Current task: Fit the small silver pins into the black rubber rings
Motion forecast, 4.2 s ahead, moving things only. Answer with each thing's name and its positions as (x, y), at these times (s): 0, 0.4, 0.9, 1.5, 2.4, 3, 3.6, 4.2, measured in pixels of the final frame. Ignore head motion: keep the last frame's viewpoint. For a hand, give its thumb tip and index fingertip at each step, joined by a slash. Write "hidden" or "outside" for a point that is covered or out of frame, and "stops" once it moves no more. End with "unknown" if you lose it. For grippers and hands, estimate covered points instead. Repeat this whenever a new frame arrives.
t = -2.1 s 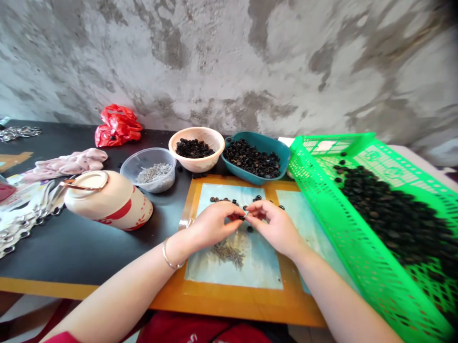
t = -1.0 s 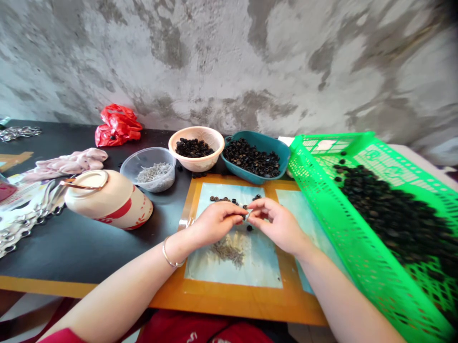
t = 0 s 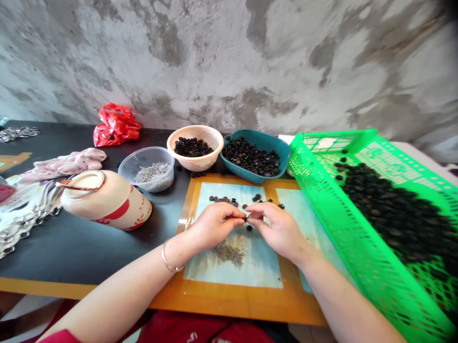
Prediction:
small silver pin: (247, 215) (247, 213) (246, 213) (249, 210) (246, 213) (244, 206) (245, 210) (247, 212)
small dark disc: (245, 219) (245, 216) (244, 213) (246, 210) (244, 212) (241, 206) (244, 210) (244, 211)
black rubber ring: hidden hidden hidden hidden (280, 206) (252, 207) (249, 211) (248, 213)
left hand: (243, 221)/(246, 222) (246, 217)/(244, 214) (247, 215)/(243, 212) (248, 212)/(243, 209) (246, 214)/(241, 210) (244, 208)/(237, 204) (247, 213)/(243, 209) (247, 213)/(244, 209)
right hand: (252, 218)/(245, 210) (251, 213)/(248, 205) (250, 210)/(249, 216) (258, 206)/(255, 210) (282, 206)/(273, 202) (254, 207)/(247, 202) (248, 218)/(249, 209) (249, 217)/(248, 211)

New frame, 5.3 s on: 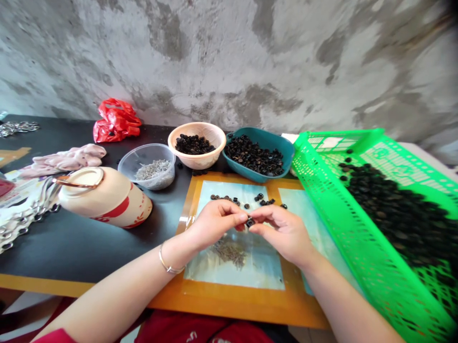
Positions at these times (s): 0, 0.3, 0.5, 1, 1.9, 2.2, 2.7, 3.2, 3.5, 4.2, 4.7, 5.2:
black rubber ring: (250, 222) (251, 225) (252, 225) (252, 224) (254, 219) (250, 223) (252, 223) (256, 224) (262, 229) (252, 221) (310, 197) hidden
left hand: (250, 216)/(246, 222) (250, 218)/(244, 225) (251, 218)/(246, 225) (252, 220)/(247, 221) (263, 239)/(253, 204) (261, 237)/(254, 218) (263, 239)/(255, 213) (255, 226)/(251, 226) (251, 215)/(253, 219) (254, 221)/(253, 226) (232, 201)/(232, 199) (208, 227)/(211, 223)
right hand: (249, 226)/(247, 217) (251, 229)/(240, 212) (254, 229)/(240, 213) (254, 231)/(242, 212) (253, 222)/(246, 216) (250, 223)/(244, 221) (252, 226)/(245, 220) (251, 231)/(247, 214) (255, 232)/(255, 227) (249, 229)/(245, 210) (303, 198)/(301, 195) (348, 186)/(326, 185)

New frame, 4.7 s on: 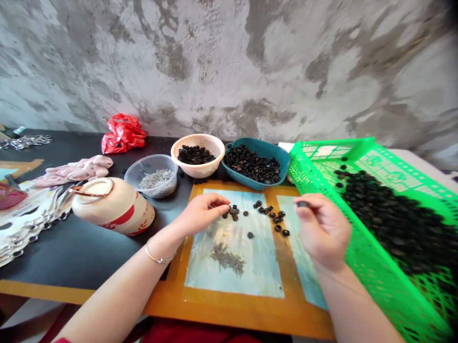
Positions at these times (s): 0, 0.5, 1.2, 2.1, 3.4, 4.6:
small silver pin: hidden hidden hidden (238, 236) (244, 223) (246, 223)
small dark disc: hidden hidden (224, 215) (231, 223) (242, 224) (243, 226)
left hand: (231, 208)/(231, 206) (208, 234)/(211, 230) (222, 216)/(223, 212) (231, 226)/(234, 224) (240, 229)/(242, 232) (243, 229)/(242, 228)
right hand: (296, 204)/(294, 201) (335, 193)/(316, 192) (234, 244)/(237, 249) (242, 235)/(239, 237) (248, 227)/(243, 221) (248, 226)/(242, 216)

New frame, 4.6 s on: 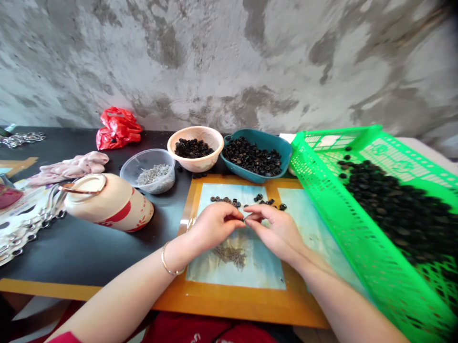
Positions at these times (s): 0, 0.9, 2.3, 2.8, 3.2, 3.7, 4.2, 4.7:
black rubber ring: hidden (279, 210) (252, 214) (251, 216) (249, 219) (247, 221) (248, 228) (249, 227)
left hand: (243, 223)/(242, 222) (246, 216)/(241, 210) (248, 217)/(243, 210) (249, 219)/(244, 211) (248, 218)/(245, 213) (249, 216)/(245, 219) (248, 223)/(245, 223) (250, 219)/(247, 227)
right hand: (249, 219)/(243, 210) (281, 213)/(278, 209) (253, 218)/(252, 211) (252, 220)/(251, 210) (248, 223)/(249, 219) (248, 225)/(246, 215) (250, 232)/(238, 215) (250, 232)/(242, 216)

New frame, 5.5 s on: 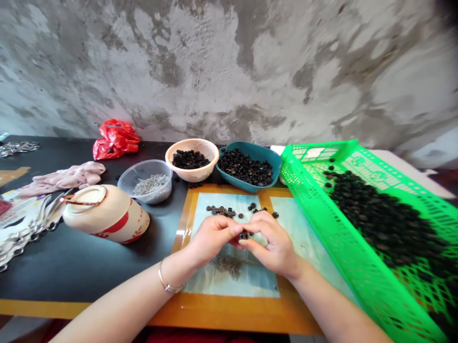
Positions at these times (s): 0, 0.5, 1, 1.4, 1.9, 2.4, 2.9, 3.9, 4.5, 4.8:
black rubber ring: (244, 235) (245, 234) (244, 236) (275, 215) hidden hidden hidden hidden hidden hidden
small dark disc: hidden hidden hidden hidden (231, 219) (234, 222) (239, 225) (238, 227) (238, 226) (239, 222)
black rubber ring: hidden hidden hidden hidden hidden hidden hidden hidden (279, 231) (255, 222)
left hand: (246, 227)/(245, 239) (256, 254)/(251, 222) (254, 248)/(251, 237) (240, 227)/(238, 214) (228, 223)/(232, 216) (232, 225)/(236, 226) (243, 228)/(239, 225) (243, 232)/(233, 228) (244, 231)/(239, 223) (242, 225)/(239, 220)
right hand: (243, 239)/(240, 230) (242, 239)/(244, 234) (245, 239)/(242, 238) (290, 217)/(276, 213) (249, 221)/(246, 221) (240, 239)/(242, 244) (245, 221)/(246, 222) (241, 226)/(241, 234) (278, 231)/(279, 232) (256, 226)/(247, 217)

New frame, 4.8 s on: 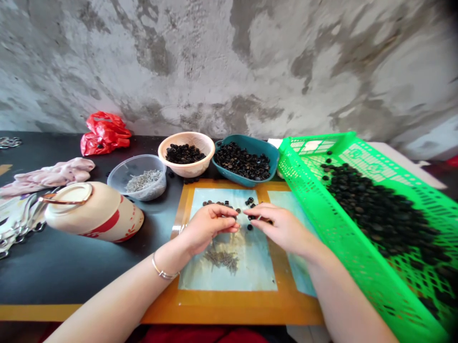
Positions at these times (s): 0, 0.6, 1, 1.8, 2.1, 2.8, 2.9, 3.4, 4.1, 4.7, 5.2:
black rubber ring: (252, 217) (242, 220) (241, 220) (239, 221) (237, 221) (238, 228) (239, 227) (239, 229) (239, 229) (242, 229) (243, 229)
left hand: (239, 221)/(236, 215) (240, 223)/(234, 216) (240, 223)/(235, 216) (240, 220)/(236, 218) (238, 216)/(234, 219) (238, 220)/(236, 228) (238, 220)/(236, 227) (238, 223)/(241, 228) (238, 223)/(235, 229) (241, 221)/(242, 232) (254, 249)/(250, 220)
right hand: (253, 221)/(244, 213) (240, 223)/(241, 217) (240, 224)/(241, 217) (239, 225)/(238, 218) (240, 224)/(236, 217) (236, 231)/(233, 220) (237, 231)/(233, 219) (239, 232)/(230, 217) (239, 233)/(232, 219) (239, 234)/(238, 226) (241, 235)/(241, 228)

